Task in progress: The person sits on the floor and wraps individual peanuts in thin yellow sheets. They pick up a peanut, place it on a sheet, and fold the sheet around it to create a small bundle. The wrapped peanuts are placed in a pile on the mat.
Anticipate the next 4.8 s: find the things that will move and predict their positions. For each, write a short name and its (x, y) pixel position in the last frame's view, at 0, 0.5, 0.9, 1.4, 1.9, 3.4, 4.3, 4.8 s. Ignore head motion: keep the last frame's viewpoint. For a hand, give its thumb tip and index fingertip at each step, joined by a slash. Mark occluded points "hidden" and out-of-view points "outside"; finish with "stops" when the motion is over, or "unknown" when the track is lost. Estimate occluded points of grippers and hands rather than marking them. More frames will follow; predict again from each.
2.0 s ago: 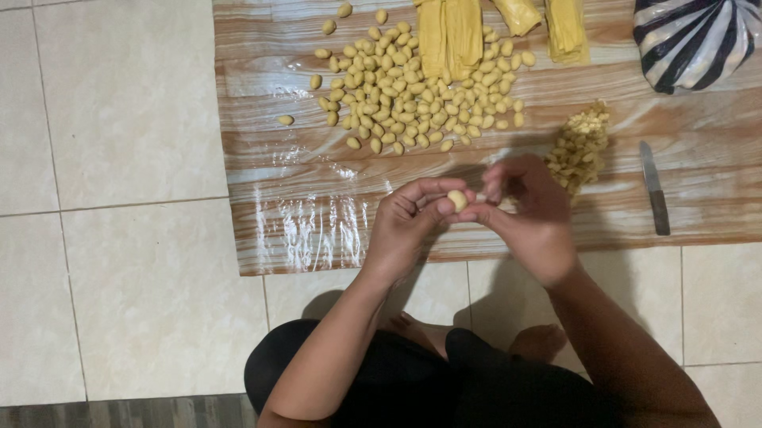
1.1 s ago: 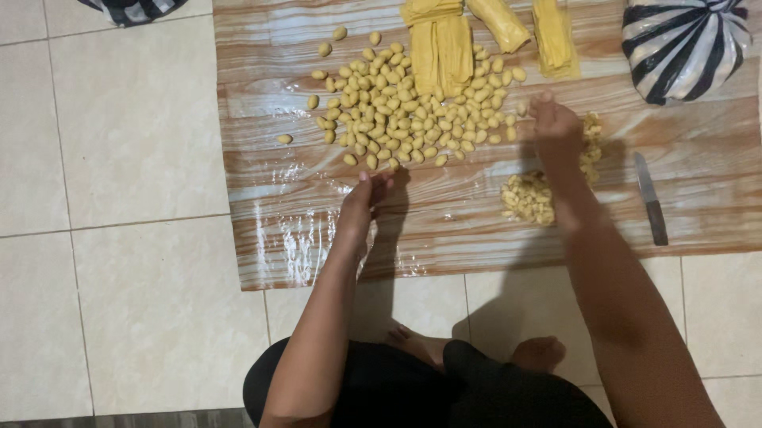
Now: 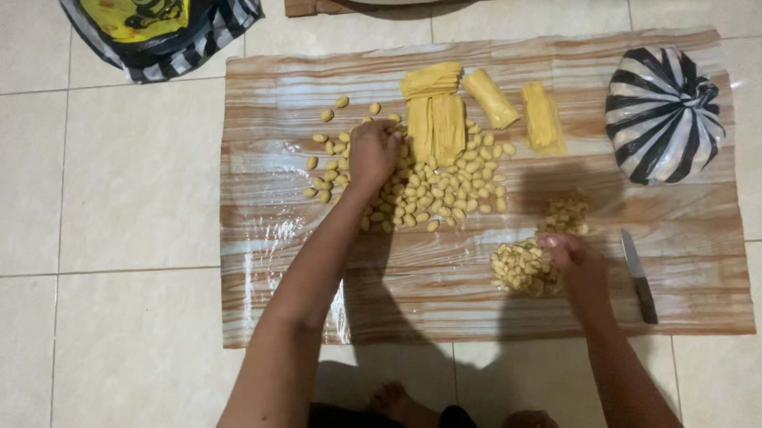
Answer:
folded yellow dough sheet: (420, 128) (407, 122) (434, 127) (389, 270) (347, 308) (340, 315) (357, 295) (374, 291)
left hand: (394, 135)/(392, 125) (413, 110)/(390, 105) (437, 133)/(416, 105) (357, 217)/(413, 202) (331, 289)/(342, 242) (319, 299)/(344, 246) (347, 295)/(361, 245) (349, 253)/(375, 229)
right hand: (553, 243)/(544, 242) (569, 256)/(564, 250) (540, 252)/(538, 239) (422, 280)/(422, 259) (392, 310)/(387, 291) (390, 326)/(393, 316) (390, 318)/(401, 309) (410, 288)/(415, 287)

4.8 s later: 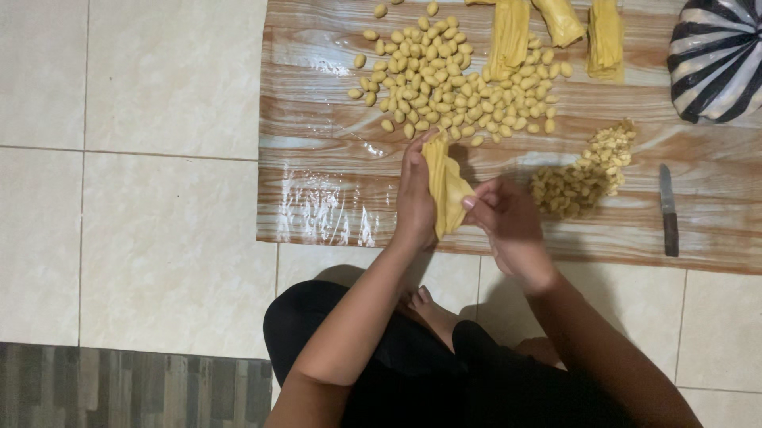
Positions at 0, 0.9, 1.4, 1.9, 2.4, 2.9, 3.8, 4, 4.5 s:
folded yellow dough sheet: (445, 185) (445, 191) (457, 196) (460, 190) (476, 193) (506, 185) (423, 201) (431, 189) (425, 203)
left hand: (412, 152)/(434, 136) (437, 162)/(450, 153) (450, 176)/(465, 164) (434, 163)/(445, 160) (433, 165)/(441, 164) (413, 151)/(409, 148) (375, 175)/(382, 162) (382, 170)/(390, 155) (366, 179)/(357, 156)
right hand: (465, 200)/(471, 200) (507, 181)/(507, 175) (506, 170)/(471, 167) (507, 179)/(484, 181) (533, 184)/(511, 182) (601, 178)/(587, 166) (495, 228)/(497, 223) (515, 210)/(515, 200) (517, 226)/(520, 213)

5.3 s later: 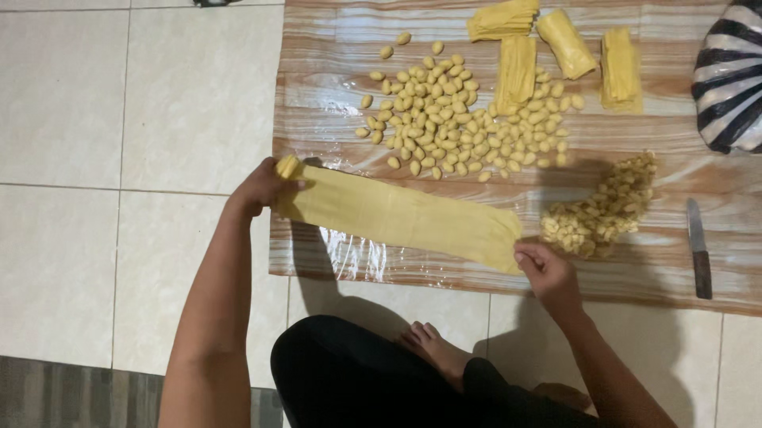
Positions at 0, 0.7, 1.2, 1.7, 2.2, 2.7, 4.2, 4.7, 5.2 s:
folded yellow dough sheet: (402, 216) (429, 220) (434, 219) (429, 219) (430, 221) (427, 223) (427, 219) (432, 208) (476, 232)
left hand: (303, 183)/(283, 168) (404, 212)/(401, 200) (414, 246)/(413, 217) (394, 234)/(393, 213) (395, 234)/(393, 214) (399, 234)/(397, 217) (348, 194)/(364, 189) (379, 179)/(393, 191) (618, 281)/(614, 282)
right hand: (520, 257)/(519, 247) (455, 216)/(443, 217) (464, 208)/(470, 188) (442, 208)/(438, 202) (437, 207)/(435, 202) (438, 210)/(433, 207) (516, 234)/(518, 229) (531, 233)/(519, 228) (528, 224)/(509, 219)

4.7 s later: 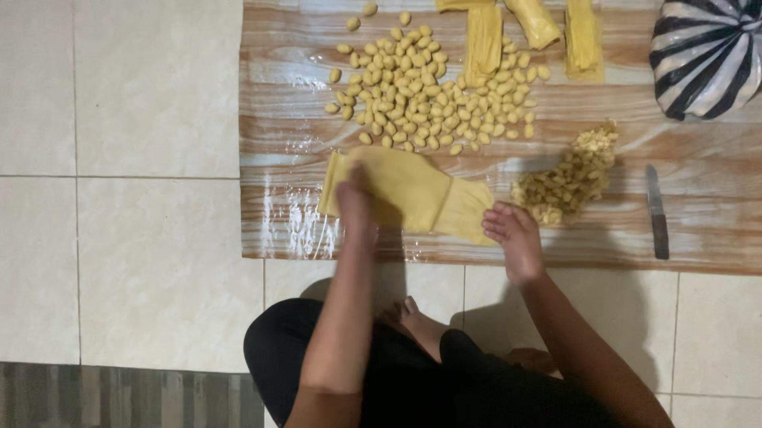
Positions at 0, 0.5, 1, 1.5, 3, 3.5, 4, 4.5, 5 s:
folded yellow dough sheet: (411, 194) (454, 215) (432, 210) (404, 211) (396, 215) (391, 207) (403, 209) (409, 209) (384, 213)
dark-handled knife: (657, 213) (657, 213) (657, 213) (657, 213) (618, 216) (366, 199) (320, 181) (322, 183) (382, 196)
left hand: (357, 167)/(372, 179) (588, 252)/(585, 254) (536, 222)/(534, 221) (315, 173)/(317, 165) (284, 206)/(286, 195) (328, 237)/(331, 212) (332, 237)/(330, 209) stops
right hand: (507, 214)/(495, 210) (504, 205)/(486, 201) (523, 216)/(507, 207) (532, 220)/(523, 218) (626, 223)/(623, 229) (379, 216)/(391, 209) (338, 196)/(347, 190) (348, 193)/(356, 192) (407, 206)/(414, 204)

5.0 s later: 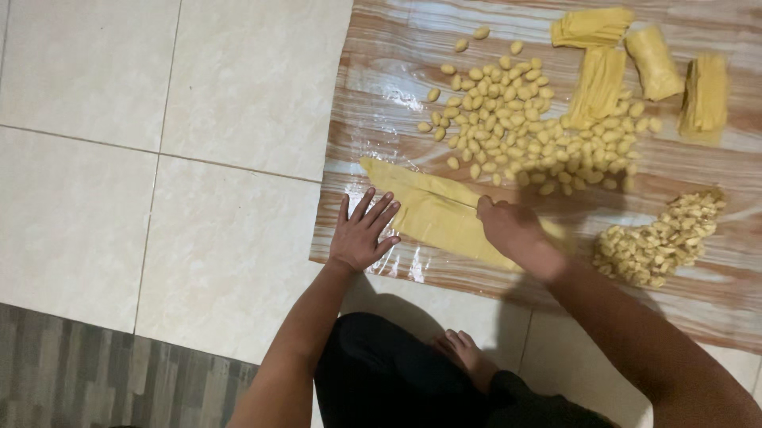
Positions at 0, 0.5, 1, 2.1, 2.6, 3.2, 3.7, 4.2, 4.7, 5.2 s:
folded yellow dough sheet: (457, 218) (465, 217) (475, 218) (470, 212) (470, 215) (475, 214) (473, 214) (465, 214) (467, 217) (477, 213)
dark-handled knife: (479, 209) (546, 229) (622, 254) (450, 221) (535, 255) (627, 290) (480, 253) (472, 248) (545, 273) (637, 315)
left hand: (399, 238)/(397, 202) (398, 235)/(395, 201) (398, 235)/(396, 200) (398, 244)/(403, 216) (397, 244)/(402, 215) (397, 242)/(400, 214) (397, 241)/(397, 220) (393, 242)/(394, 221) (394, 242)/(395, 218) (393, 239)/(396, 210)
right hand: (484, 215)/(491, 214) (550, 236)/(552, 226) (644, 277)/(648, 264) (455, 227)/(462, 226) (541, 257)/(547, 257) (647, 311)/(645, 309) (476, 266)/(490, 266) (492, 262)/(496, 258) (561, 283)/(561, 281) (658, 329)/(659, 328)

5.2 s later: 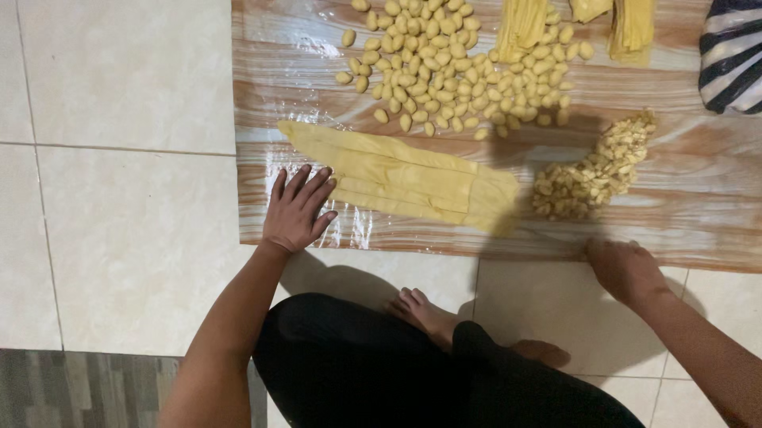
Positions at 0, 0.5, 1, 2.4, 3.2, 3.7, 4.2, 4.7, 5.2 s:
folded yellow dough sheet: (405, 176) (399, 171) (386, 171) (404, 176) (423, 185) stops
dark-handled knife: (581, 247) (413, 183) (386, 174) (572, 219) (672, 193) (691, 195) stops
thin yellow dough strip: hidden hidden hidden hidden (311, 139) (451, 118) (490, 197) (499, 215) (505, 202)
bare peanut: hidden hidden hidden hidden hidden hidden (544, 189) (523, 209) hidden
left hand: (334, 212)/(331, 180) (327, 186)/(305, 154) (348, 209)/(343, 174) (339, 198)/(333, 164) (295, 121)/(288, 121) (329, 135)/(407, 128) unknown
right hand: (600, 256)/(601, 255) (411, 200)/(428, 194) (399, 176)/(404, 174) (583, 228)/(591, 224) (648, 214)/(655, 208) (626, 205)/(637, 195) (545, 202)/(543, 192) (523, 212)/(526, 207) (525, 217)/(525, 208)

